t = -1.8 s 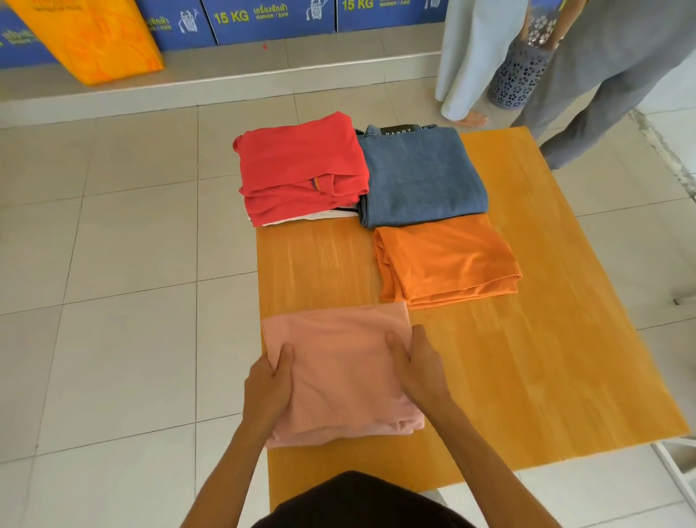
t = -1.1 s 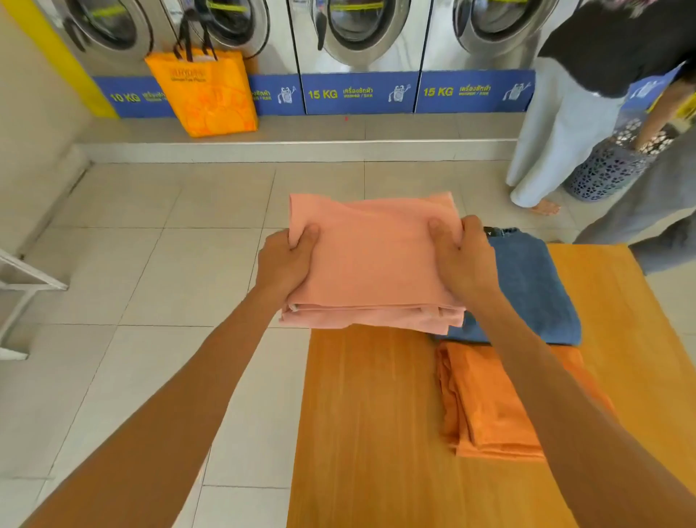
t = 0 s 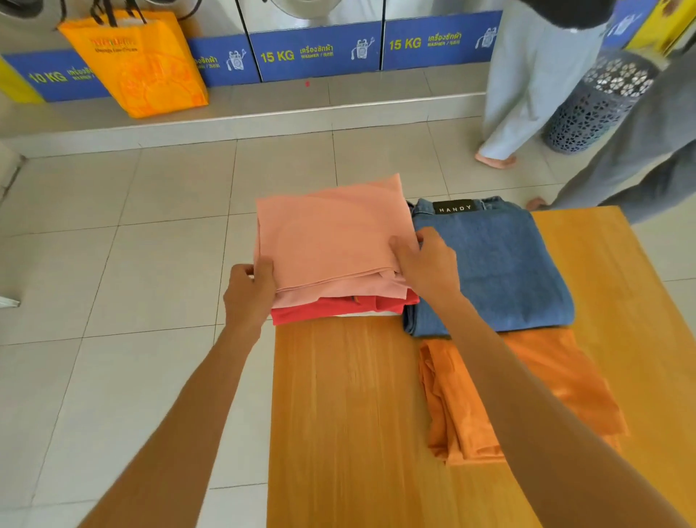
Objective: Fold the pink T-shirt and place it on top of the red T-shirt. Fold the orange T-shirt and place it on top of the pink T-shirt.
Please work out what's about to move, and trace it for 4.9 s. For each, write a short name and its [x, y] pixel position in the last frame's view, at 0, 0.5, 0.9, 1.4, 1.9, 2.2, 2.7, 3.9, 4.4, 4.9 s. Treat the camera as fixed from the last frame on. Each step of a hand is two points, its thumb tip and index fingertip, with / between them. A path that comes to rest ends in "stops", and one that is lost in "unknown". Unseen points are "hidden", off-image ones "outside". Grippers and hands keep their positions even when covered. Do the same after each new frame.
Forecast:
folded pink T-shirt: [335, 240] [332, 291] stops
folded orange T-shirt: [511, 392] [514, 398] [484, 424] [394, 339] [335, 235] [335, 234] [341, 236] [341, 233] [339, 231] [334, 228]
left hand: [264, 258]/[258, 270] [428, 374]/[421, 396] [430, 411]/[426, 421] [297, 347]/[303, 345] [263, 258]/[268, 250] [266, 254]/[252, 234] [339, 235]/[325, 204] [347, 272]/[338, 257] [296, 281]/[289, 263] [324, 267]/[312, 256]
right hand: [396, 237]/[409, 247] [555, 352]/[594, 353] [520, 404]/[545, 416] [463, 302]/[458, 303] [394, 202]/[399, 217] [399, 198]/[408, 210] [362, 218]/[369, 191] [424, 242]/[438, 241] [421, 240]/[427, 249] [419, 208]/[421, 217]

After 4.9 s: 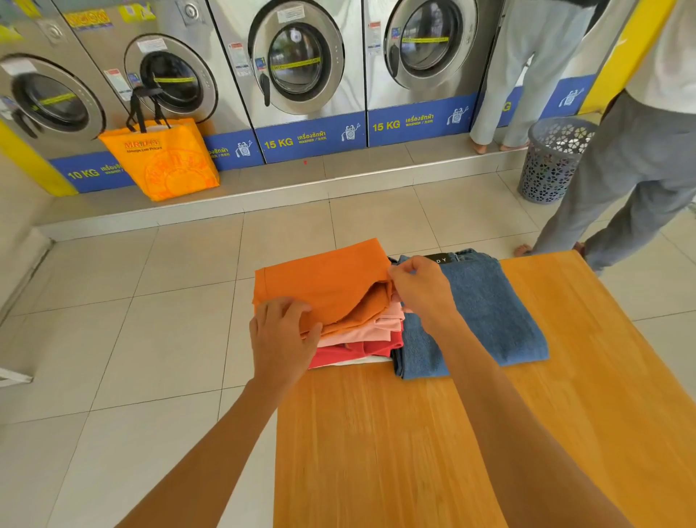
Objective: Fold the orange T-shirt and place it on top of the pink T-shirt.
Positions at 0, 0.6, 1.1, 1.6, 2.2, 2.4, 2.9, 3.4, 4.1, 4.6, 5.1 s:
folded orange T-shirt: [323, 286] [328, 291] [328, 292] [320, 294] [328, 290] [324, 293] [316, 292] [322, 292] [328, 295] [327, 298] [320, 301]
left hand: [318, 320]/[308, 311] [273, 336]/[278, 324] [265, 334]/[262, 329] [264, 333]/[265, 330] [315, 291]/[298, 269] [326, 289]/[313, 264] [352, 276]/[354, 256] [383, 260]/[382, 242] [315, 278]/[303, 258] [274, 289]/[256, 287] [278, 271]/[275, 268]
right hand: [393, 266]/[395, 273] [402, 303]/[393, 294] [408, 306]/[402, 303] [381, 282]/[389, 274] [376, 261]/[372, 243] [328, 278]/[327, 263] [366, 312]/[378, 298] [399, 321]/[397, 327] [332, 279]/[341, 256] [366, 266]/[385, 253] [332, 277]/[339, 257]

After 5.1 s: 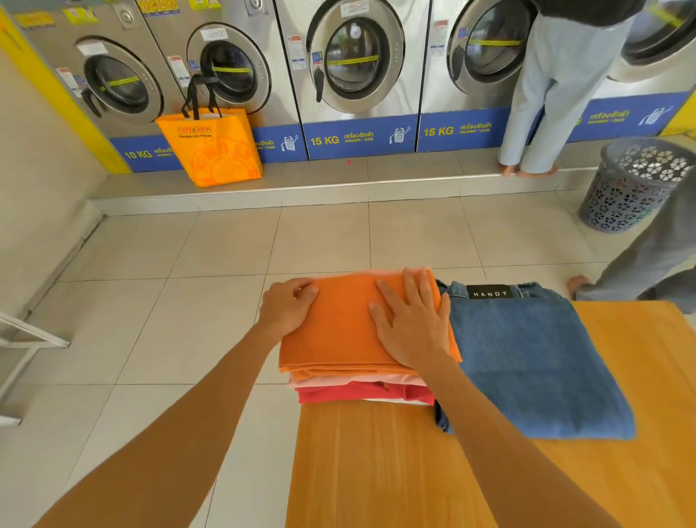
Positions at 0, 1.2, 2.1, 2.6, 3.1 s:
left hand: [314, 284]/[311, 279] [312, 269]/[310, 280] [348, 301]/[329, 277] [313, 305]/[296, 293] [289, 362]/[299, 376]
right hand: [375, 301]/[384, 276] [371, 302]/[383, 277] [390, 298]/[408, 270] [404, 290]/[421, 268] [426, 327]/[446, 319]

